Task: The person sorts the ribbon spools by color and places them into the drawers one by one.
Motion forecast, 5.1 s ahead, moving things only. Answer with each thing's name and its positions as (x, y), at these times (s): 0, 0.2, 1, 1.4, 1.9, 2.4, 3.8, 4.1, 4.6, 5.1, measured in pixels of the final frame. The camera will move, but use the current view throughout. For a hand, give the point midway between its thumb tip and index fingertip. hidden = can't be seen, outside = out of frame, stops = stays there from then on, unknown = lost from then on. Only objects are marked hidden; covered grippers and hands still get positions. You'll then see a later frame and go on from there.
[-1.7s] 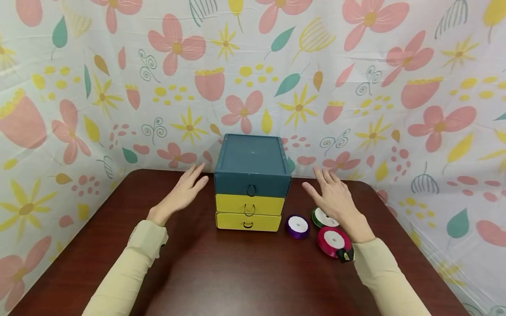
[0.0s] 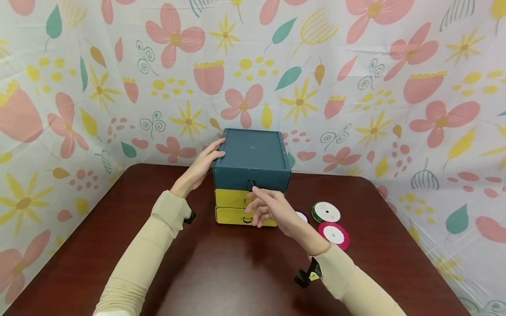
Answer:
teal drawer: (251, 179) (252, 179) (252, 180) (252, 183) (253, 187) (253, 192) (252, 208) stops
right hand: (257, 194) (251, 191) (254, 194) (254, 198) (254, 205) (255, 214) (253, 244) (253, 248) (281, 267) (320, 185)

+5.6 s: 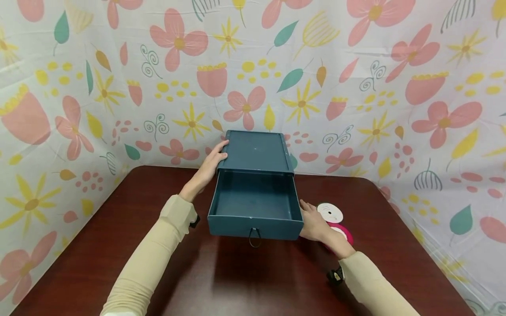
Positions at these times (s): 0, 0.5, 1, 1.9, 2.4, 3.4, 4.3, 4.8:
purple ribbon spool: hidden hidden hidden (310, 195) (312, 184) (264, 188) (255, 193) (254, 194)
right hand: (297, 216) (298, 222) (299, 218) (311, 192) (311, 181) (261, 188) (255, 193) (264, 195)

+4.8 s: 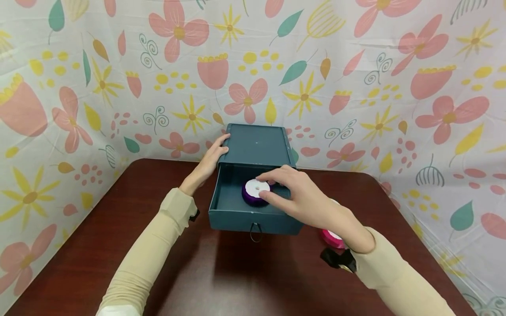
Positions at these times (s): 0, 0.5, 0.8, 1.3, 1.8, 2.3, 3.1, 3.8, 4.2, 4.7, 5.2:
teal drawer: (255, 209) (255, 209) (255, 209) (256, 210) (256, 209) (255, 205) (257, 188) (257, 180) (257, 177) stops
right hand: (266, 191) (266, 269) (253, 266) (256, 238) (257, 238) (257, 232) (260, 207) (259, 195) (259, 189) (258, 184) (254, 215)

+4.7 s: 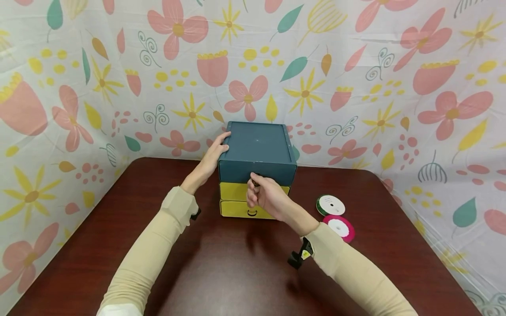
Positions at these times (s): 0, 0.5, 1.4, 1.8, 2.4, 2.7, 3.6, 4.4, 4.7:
yellow drawer: (246, 192) (246, 192) (254, 194) (255, 199) (255, 205) (255, 210) (256, 219) stops
right hand: (259, 182) (255, 213) (254, 203) (254, 211) (254, 223) (254, 229) (253, 244) (270, 260) (310, 208)

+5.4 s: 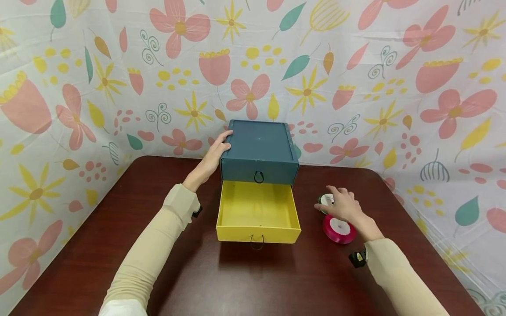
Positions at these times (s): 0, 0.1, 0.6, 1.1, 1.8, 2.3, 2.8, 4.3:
green ribbon spool: (330, 203) (330, 203) (328, 204) (328, 200) (321, 194) (310, 194) (289, 200) (261, 205)
right hand: (330, 196) (330, 199) (332, 203) (331, 198) (324, 193) (312, 194) (290, 200) (263, 205)

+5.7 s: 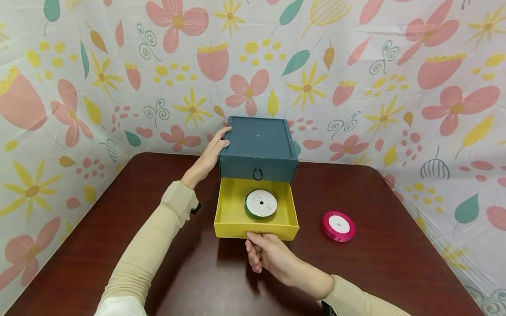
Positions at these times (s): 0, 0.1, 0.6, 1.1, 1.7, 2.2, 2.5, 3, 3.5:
yellow drawer: (256, 221) (256, 221) (256, 216) (255, 211) (256, 203) (255, 196) (255, 193) (255, 190) (255, 189)
right hand: (256, 242) (256, 241) (256, 236) (256, 230) (256, 219) (256, 209) (256, 205) (257, 198) (256, 220)

